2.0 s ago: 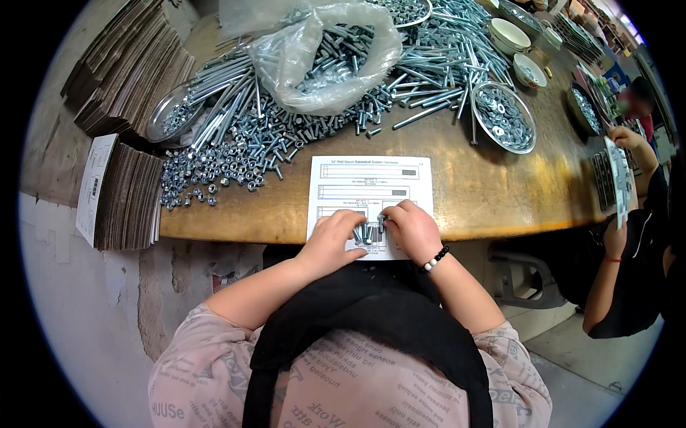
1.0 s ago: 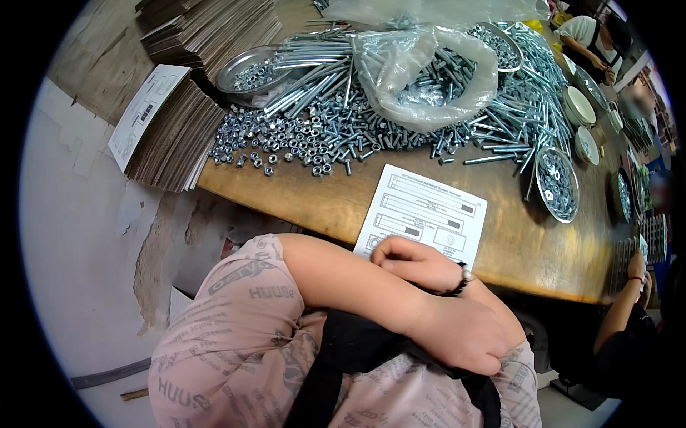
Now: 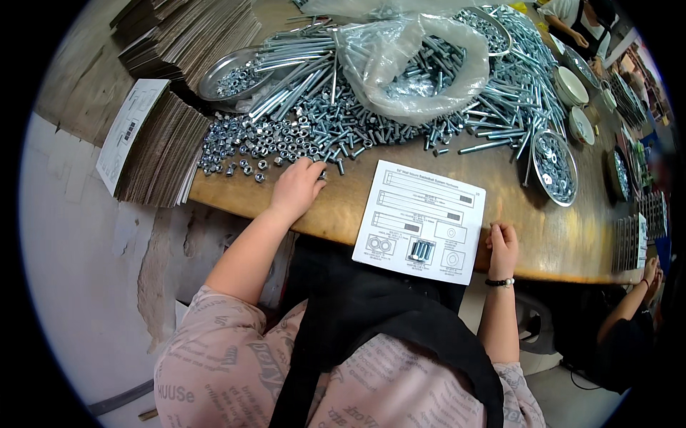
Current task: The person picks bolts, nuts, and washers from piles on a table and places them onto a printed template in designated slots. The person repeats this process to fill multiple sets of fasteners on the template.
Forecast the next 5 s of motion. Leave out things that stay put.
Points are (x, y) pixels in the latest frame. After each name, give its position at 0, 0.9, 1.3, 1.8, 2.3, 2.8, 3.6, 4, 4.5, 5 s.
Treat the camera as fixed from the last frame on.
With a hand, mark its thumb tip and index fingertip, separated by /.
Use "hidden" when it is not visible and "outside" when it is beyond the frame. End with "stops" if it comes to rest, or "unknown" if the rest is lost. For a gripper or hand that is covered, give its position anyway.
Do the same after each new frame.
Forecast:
pair of silver hex nuts: (320, 174) (381, 246) stops
long silver hex bolt: hidden hidden hidden (307, 86) (374, 139) (420, 180) (429, 189) stops
medium-long silver hex bolt: (485, 146) (485, 146) (485, 146) (485, 146) (485, 146) (485, 146) (485, 146) (481, 150) (438, 190) (429, 207)
left hand: (323, 182)/(322, 168) (360, 175)/(357, 159) (289, 106)/(281, 106) (307, 100)/(309, 111) (376, 180)/(385, 189) (388, 181)/(389, 167) (381, 184)/(386, 169) (356, 174)/(358, 162) (374, 199)/(377, 178) (372, 202)/(377, 189)
right hand: (494, 226)/(491, 225) (492, 232)/(490, 230) (489, 233)/(488, 231) (489, 233)/(487, 230) (445, 204)/(438, 192) (443, 195)/(444, 185) (485, 182)/(484, 175) (474, 156)/(473, 156) (449, 198)/(451, 189) (465, 218)/(464, 214)

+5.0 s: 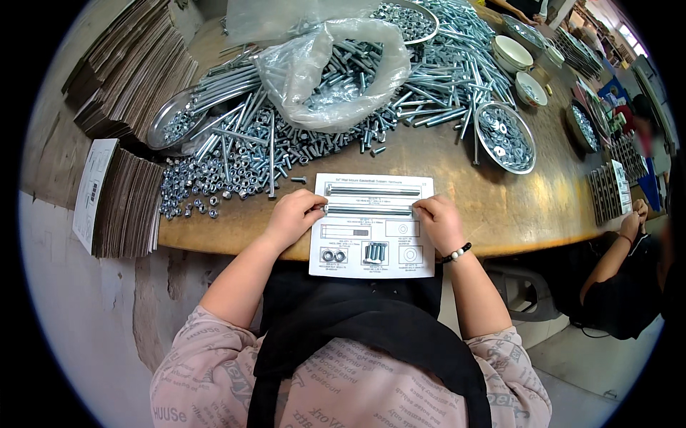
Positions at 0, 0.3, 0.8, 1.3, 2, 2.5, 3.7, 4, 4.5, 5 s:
short thick silver hex bolt: hidden hidden hidden (348, 69) (349, 232) (343, 233) stops
stack of silver washers: hidden hidden hidden hidden hidden hidden (414, 197) (402, 218) (409, 252) (410, 255)
left hand: (320, 215)/(323, 201) (320, 206)/(322, 194) (361, 86)/(357, 76) (349, 79)/(347, 66) (337, 233)/(338, 226) (319, 217)/(320, 211) (381, 225)/(386, 187) (396, 227)/(404, 205) (405, 256)/(412, 248) (394, 254)/(404, 244)
right hand: (419, 211)/(416, 207) (427, 212)/(426, 205) (436, 207)/(433, 202) (435, 208)/(432, 204) (433, 208)/(431, 203) (482, 171)/(481, 168) (421, 198)/(416, 197) (407, 219)/(397, 216) (462, 219)/(452, 213) (452, 242)/(447, 235)

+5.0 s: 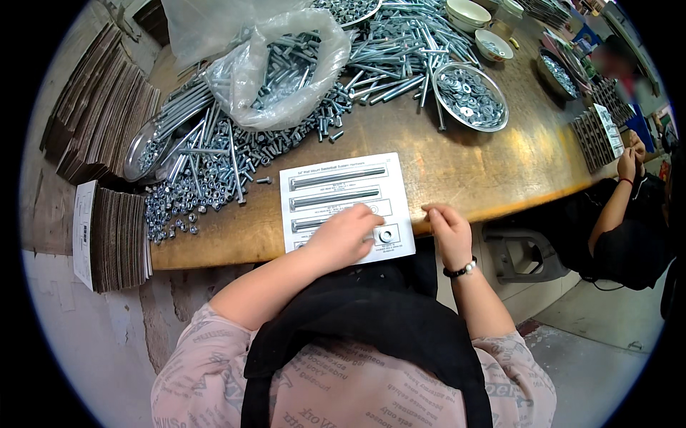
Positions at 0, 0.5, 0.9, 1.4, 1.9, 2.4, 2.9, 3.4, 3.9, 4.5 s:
white printed template card: (346, 210) (343, 211) (350, 212) (433, 204) (496, 190) (509, 180) stops
bunch of small silver bolts: (348, 240) (348, 240) (356, 239) (441, 227) (506, 209) (518, 202) stops
pair of silver hex nuts: hidden (307, 250) (316, 249) (404, 237) (480, 217) (495, 206) stops
long silver hex bolt: (338, 177) (335, 176) (343, 176) (427, 167) (489, 160) (504, 154) stops
medium-long silver hex bolt: (334, 198) (334, 198) (343, 198) (426, 188) (490, 177) (505, 169) stops
short thick silver hex bolt: (311, 225) (315, 224) (323, 223) (411, 212) (482, 196) (496, 187) stops
stack of silver washers: (386, 235) (386, 237) (395, 237) (472, 224) (526, 209) (535, 204) stops
bunch of small silver bolts: hidden hidden hidden hidden hidden (333, 133) (320, 145) (347, 242) (349, 238) (341, 239)
left hand: (369, 238)/(378, 225) (282, 229)/(284, 218) (280, 217)/(286, 211) (376, 213)/(379, 205) (332, 137)/(324, 112) (335, 139)/(333, 129) (320, 146)/(319, 139) (348, 240)/(350, 233) (342, 236)/(352, 230) (336, 254)/(334, 232)
right hand: (429, 215)/(424, 208) (414, 258)/(416, 234) (423, 254)/(423, 235) (487, 235)/(482, 228) (535, 219)/(530, 213) (555, 229)/(554, 227) (368, 155)/(368, 139) (348, 137)/(347, 134) (377, 227)/(362, 222) (356, 234)/(356, 225)

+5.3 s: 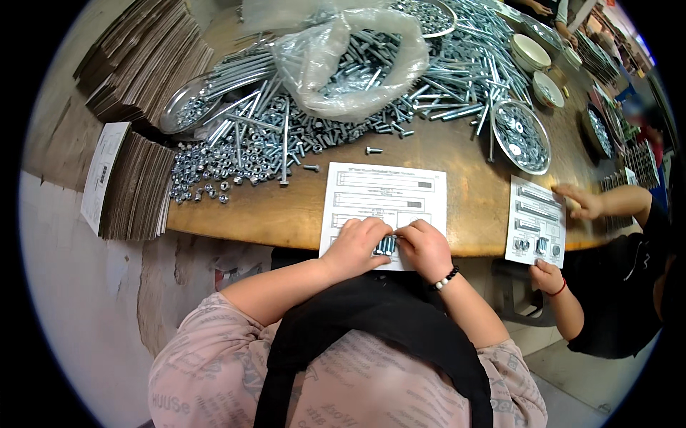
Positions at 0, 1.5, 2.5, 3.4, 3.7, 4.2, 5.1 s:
pair of silver hex nuts: hidden (329, 226) (343, 246) stops
long silver hex bolt: hidden hidden hidden hidden (255, 121) (362, 165) (388, 180)
left hand: (386, 255)/(389, 233) (332, 233)/(335, 219) (221, 133)/(215, 122) (274, 108)/(260, 105) (262, 99)/(255, 99) (371, 167)/(383, 152) (373, 179)/(375, 162)
right hand: (400, 240)/(399, 235) (453, 210)/(452, 207) (455, 215)/(453, 213) (452, 215)/(451, 212) (450, 214)/(449, 211) (450, 175)/(449, 170) (471, 109)/(469, 102)

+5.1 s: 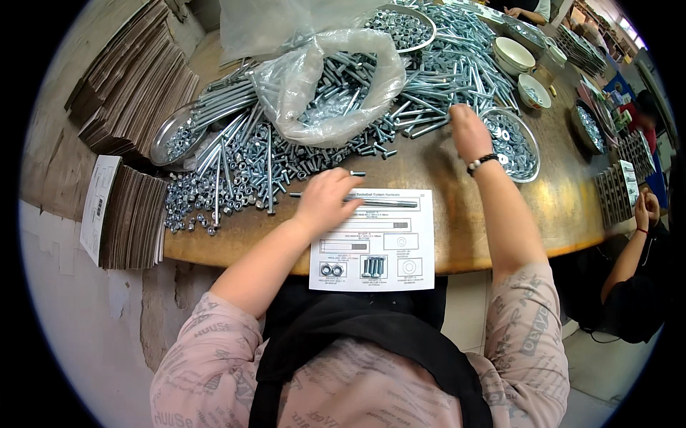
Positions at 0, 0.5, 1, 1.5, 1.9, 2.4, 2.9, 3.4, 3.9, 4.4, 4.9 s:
medium-long silver hex bolt: (452, 126) (380, 196) (367, 226) stops
short thick silver hex bolt: hidden hidden hidden hidden hidden hidden (339, 207) (349, 249) stops
left hand: (357, 202)/(359, 185) (321, 206)/(322, 191) (323, 229)/(324, 218) (319, 231)/(320, 219) (337, 120)/(336, 111) (340, 112)/(334, 108) (333, 211)/(341, 197) (350, 252)/(353, 243) (308, 227)/(309, 219) stops
right hand: (453, 122)/(451, 115) (406, 176)/(410, 164) (411, 225)/(411, 222) (417, 223)/(416, 219) (435, 222)/(436, 216) (435, 222)/(434, 216) (434, 222)/(433, 217) (433, 222)/(432, 217) (503, 170)/(503, 164) (497, 166)/(494, 156) (505, 163)/(503, 156)

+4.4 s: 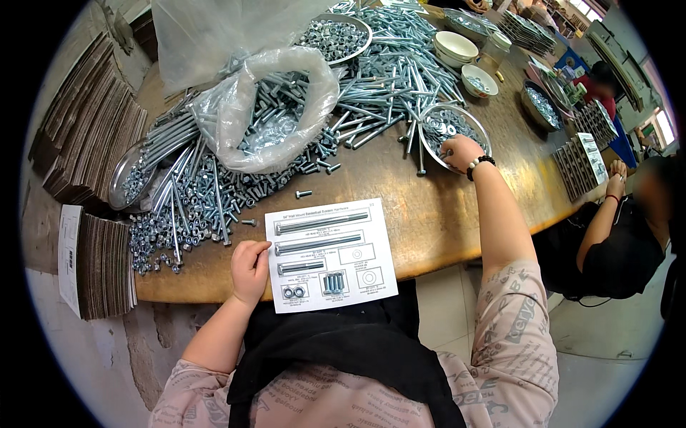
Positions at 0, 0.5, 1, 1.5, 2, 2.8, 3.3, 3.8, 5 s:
white printed template card: (329, 256) (329, 256) (329, 256) (329, 256) (329, 256) (329, 256) (329, 256) (329, 256) (428, 240)
bunch of small silver bolts: (333, 282) (333, 282) (333, 282) (333, 282) (333, 282) (333, 282) hidden hidden (438, 261)
pair of silver hex nuts: (294, 292) (294, 292) (294, 292) (294, 292) (294, 292) (294, 292) hidden hidden (405, 272)
long silver hex bolt: (322, 221) (322, 221) (322, 221) (322, 221) (322, 221) (322, 221) (322, 221) (322, 221) (433, 210)
medium-long silver hex bolt: (318, 243) (318, 243) (318, 243) (318, 243) (318, 243) (318, 243) (318, 243) (318, 243) (425, 226)
short thick silver hex bolt: (301, 267) (301, 267) (301, 267) (301, 267) (301, 267) (301, 267) (301, 267) (301, 267) (415, 249)
stack of silver washers: hidden (452, 155) (452, 153) (392, 192) (355, 235) (357, 262) (365, 261) (368, 275) (465, 257)
left hand: (265, 252)/(267, 245) (265, 251)/(267, 246) (266, 251)/(268, 245) (326, 255)/(316, 210) (343, 243)/(350, 228) (344, 268)/(361, 244) (360, 272)/(371, 255) (360, 277)/(371, 264) (372, 257)/(380, 236)
right hand: (447, 161)/(443, 152) (456, 157)/(453, 149) (449, 159)/(452, 151) (396, 196)/(394, 191) (346, 245)/(353, 235) (350, 270)/(343, 253) (407, 239)/(396, 230) (415, 239)/(406, 235) (455, 271)/(448, 276)

